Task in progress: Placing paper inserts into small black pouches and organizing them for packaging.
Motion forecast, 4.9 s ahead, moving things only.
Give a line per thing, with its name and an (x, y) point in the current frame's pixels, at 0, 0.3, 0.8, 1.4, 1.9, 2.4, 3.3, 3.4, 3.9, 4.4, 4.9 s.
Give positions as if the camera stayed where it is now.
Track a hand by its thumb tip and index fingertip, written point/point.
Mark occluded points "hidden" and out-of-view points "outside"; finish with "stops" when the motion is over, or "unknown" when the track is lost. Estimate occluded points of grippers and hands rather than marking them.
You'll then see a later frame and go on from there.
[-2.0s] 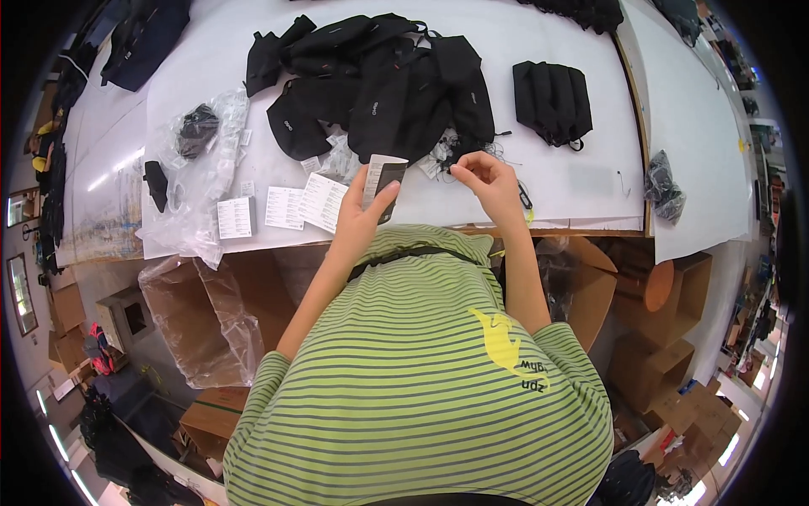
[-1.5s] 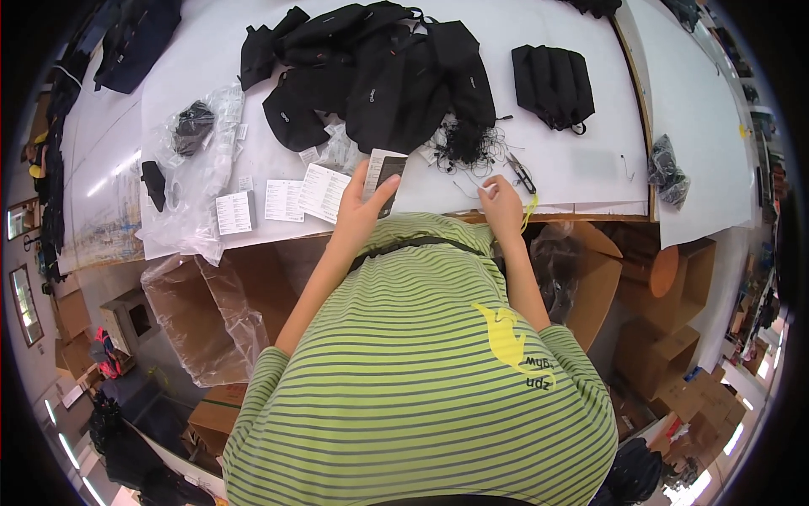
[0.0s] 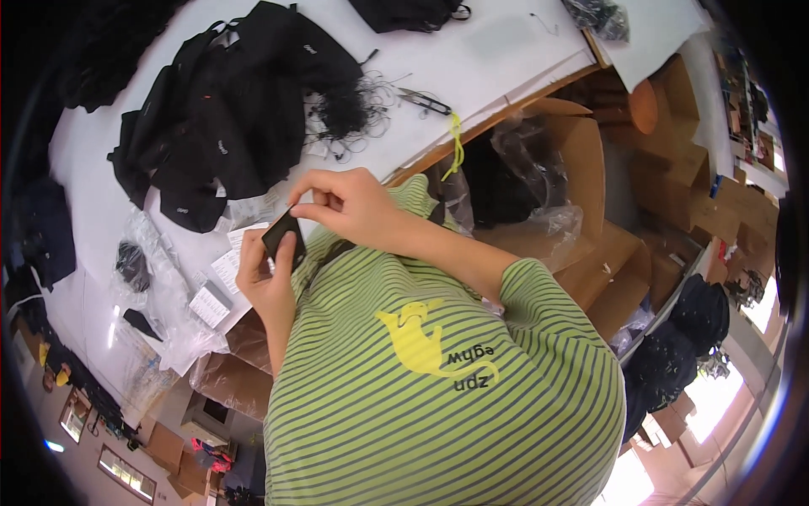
black and white paper hang tag: (283, 240) (298, 252) (282, 195) (314, 140) (311, 207) (313, 275) hidden hidden hidden (297, 199) (335, 173)
black zippered pouch: (231, 142) (231, 142) (231, 142) (242, 122) (272, 198) (303, 241) (318, 230) (320, 226) (318, 222) (326, 187) (346, 155)
thin black tag string: (292, 207) (291, 220) (264, 169) (295, 123) (287, 248) (305, 254) (330, 272) (327, 268) (320, 249) hidden hidden
left hand: (291, 237)/(285, 228) (283, 215)/(294, 215) (253, 167)/(258, 171) (268, 155)/(265, 133) (289, 252)/(282, 251) (286, 278)/(281, 272) (330, 280)/(326, 276) (330, 278)/(325, 273) (321, 260)/(317, 253) (331, 215)/(313, 193) (352, 170)/(333, 159)
right hand: (298, 217)/(301, 208) (300, 223)/(298, 214) (273, 177)/(279, 177) (300, 120)/(303, 119) (300, 246)/(292, 237) (320, 255)/(316, 245) (323, 266)/(315, 254) (324, 264)/(318, 252) (314, 242)/(312, 231) (317, 203)/(316, 194) (346, 137)/(338, 130)

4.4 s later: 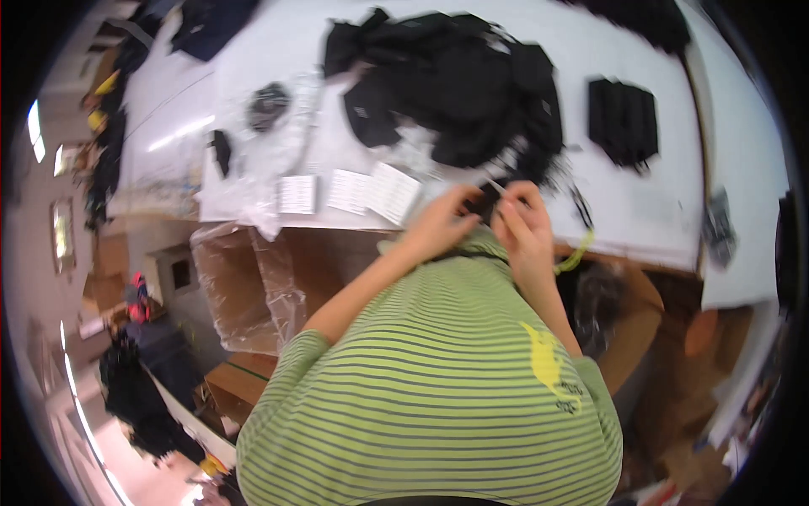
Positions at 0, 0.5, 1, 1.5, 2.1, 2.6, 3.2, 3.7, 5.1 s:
black and white paper hang tag: (496, 187) (521, 197) (505, 184) (479, 182) (567, 119) (565, 100) (606, 185) hidden hidden
black zippered pouch: (483, 202) (503, 198) (470, 191) (459, 191) (450, 173) (458, 238) (490, 232) (488, 225) (453, 174)
left hand: (477, 222)/(477, 197) (504, 209)/(496, 190) (489, 184)/(464, 178) (467, 180)/(452, 174) (442, 185)/(435, 155) (456, 261)/(465, 234) (465, 249)/(465, 232) (478, 242)/(481, 230) (451, 192)/(454, 161)
right hand: (507, 202)/(509, 197) (553, 184)/(550, 175) (521, 147)/(522, 131) (471, 194)/(467, 164) (561, 129)/(560, 117) (570, 103)/(562, 120) (617, 172)/(612, 166) (492, 225)/(499, 221) (480, 215)/(500, 206)

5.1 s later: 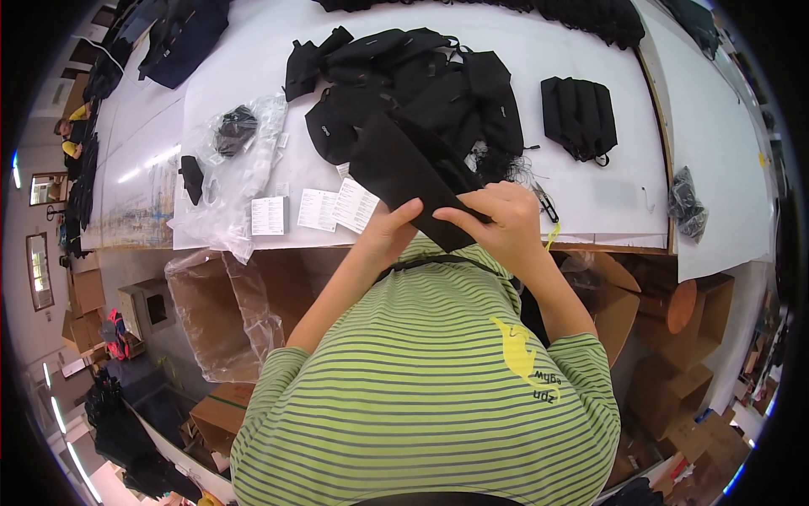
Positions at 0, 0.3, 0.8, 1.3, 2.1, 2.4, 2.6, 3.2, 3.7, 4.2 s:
black zippered pouch: (415, 177) (399, 164) (392, 157) (404, 172) (414, 179) (394, 166) (401, 175) (386, 156) (428, 169) (438, 180)
left hand: (414, 196)/(414, 167) (406, 175)/(396, 152) (410, 169)/(393, 143) (401, 171)/(395, 148) (415, 169)/(422, 159) (375, 135)/(394, 136) (396, 152)/(408, 152) (360, 140)/(378, 132) (375, 159)/(355, 135) (402, 162)/(393, 155)
right hand: (445, 212)/(463, 202) (472, 181)/(471, 169) (469, 213)/(463, 189) (477, 182)/(464, 163) (455, 178)/(462, 170) (434, 223)/(441, 215) (435, 207)/(443, 201) (463, 192)/(477, 166) (467, 192)/(472, 168) (494, 173)/(495, 159)

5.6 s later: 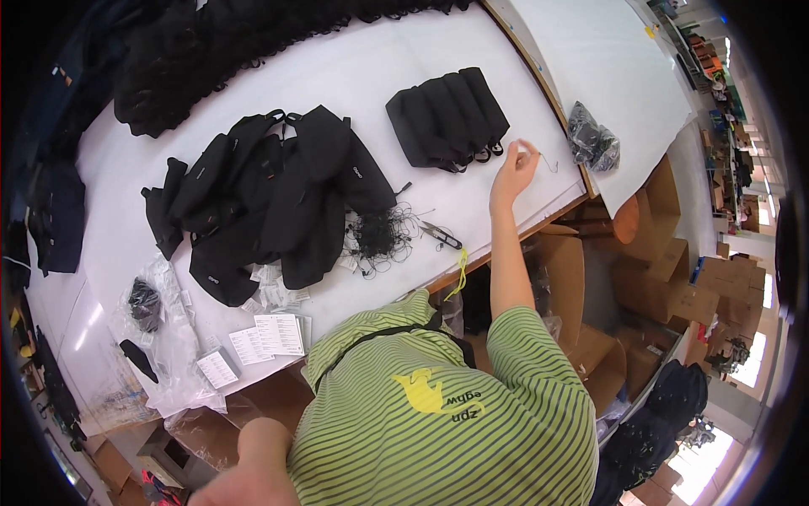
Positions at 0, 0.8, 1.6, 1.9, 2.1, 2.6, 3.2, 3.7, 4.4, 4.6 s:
black and white paper hang tag: hidden (277, 323) (260, 332) (261, 327) (262, 322) (283, 316) (309, 331) (313, 336) (322, 324) (325, 310)
thin black tag string: hidden (417, 209) (407, 199) (404, 200) (439, 174) (433, 199) (329, 304) (327, 311) (316, 295) (310, 279)
left hand: outside (276, 333)/(252, 326) (262, 333)/(254, 327) (270, 328)/(256, 321) (274, 322)/(255, 311) (302, 316)/(274, 303) (317, 325)/(310, 314) (322, 327)/(317, 320) (311, 301)/(312, 299) (299, 279)/(301, 278)
right hand: (499, 145)/(509, 144) (437, 188)/(439, 187) (410, 205)/(416, 203) (411, 205)/(416, 200) (444, 185)/(448, 181) (432, 209)/(432, 201) (342, 307)/(347, 300) (336, 316)/(337, 310) (324, 297)/(326, 287) (315, 279)/(323, 281)

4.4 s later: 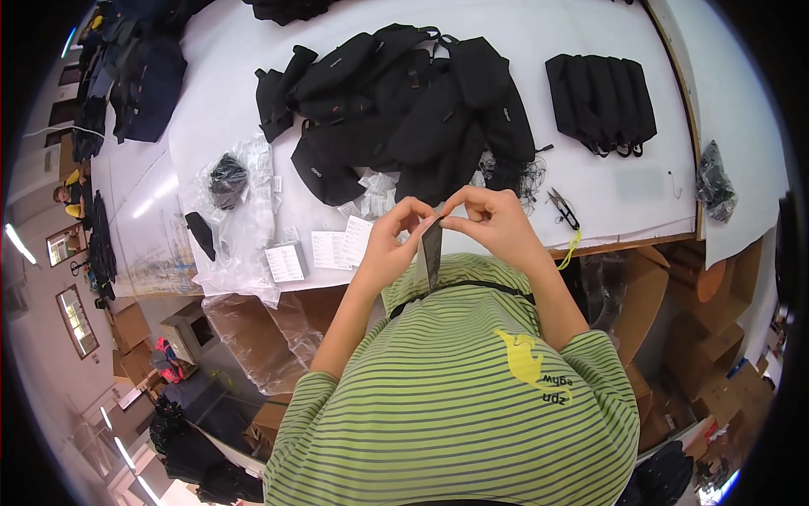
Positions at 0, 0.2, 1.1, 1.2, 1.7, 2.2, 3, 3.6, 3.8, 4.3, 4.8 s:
black and white paper hang tag: (431, 249) (442, 236) (474, 191) (474, 199) (463, 231) hidden hidden (554, 216) (569, 247) (561, 229) hidden
black zippered pouch: (397, 86) (397, 86) (389, 86) (373, 115) (408, 231) (426, 285) (486, 300) (519, 236) (513, 238) (485, 254) (457, 271)
thin black tag string: (439, 216) (440, 198) (481, 190) (482, 191) (477, 230) (481, 244) (486, 267) (581, 233) (595, 254) (527, 241) (462, 241)
left hand: (431, 222)/(432, 219) (428, 194)/(430, 194) (373, 85)/(359, 79) (358, 105)/(342, 101) (419, 245)/(400, 249) (430, 290)/(428, 277) (451, 280)/(449, 262) (493, 228)/(519, 197) (493, 232)/(509, 212) (447, 250)/(446, 239) (450, 271)/(453, 259)
right hand: (448, 221)/(452, 212) (447, 200)/(452, 205) (479, 195)/(485, 200) (481, 196)/(487, 200) (479, 238)/(484, 237) (447, 295)/(446, 286) (499, 276)/(498, 266) (596, 235)/(589, 230) (611, 243)/(605, 236) (531, 251)/(529, 237) (469, 245)/(463, 242)

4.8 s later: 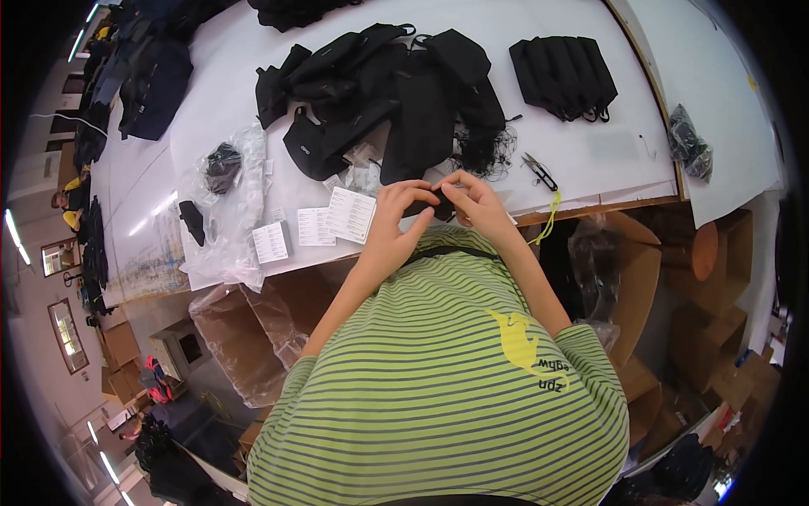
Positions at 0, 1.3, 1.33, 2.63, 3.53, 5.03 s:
black and white paper hang tag: hidden (471, 236) (471, 234) (441, 213) (439, 183) (433, 192)
black zippered pouch: (432, 202) (446, 229) (445, 227) (423, 200) (418, 204) (409, 212)
thin black tag string: (437, 187) (435, 179) (436, 179) (443, 193) (432, 218) (423, 205)
left hand: (428, 215)/(430, 202) (451, 240)/(463, 222) (454, 243)/(465, 227) (435, 204)/(432, 196) (414, 213)/(410, 197) (416, 205)/(412, 204)
right hand: (444, 188)/(439, 191) (437, 155)/(417, 157) (439, 149)/(420, 150) (459, 215)/(465, 208) (456, 199)/(453, 194) (432, 207)/(434, 204)

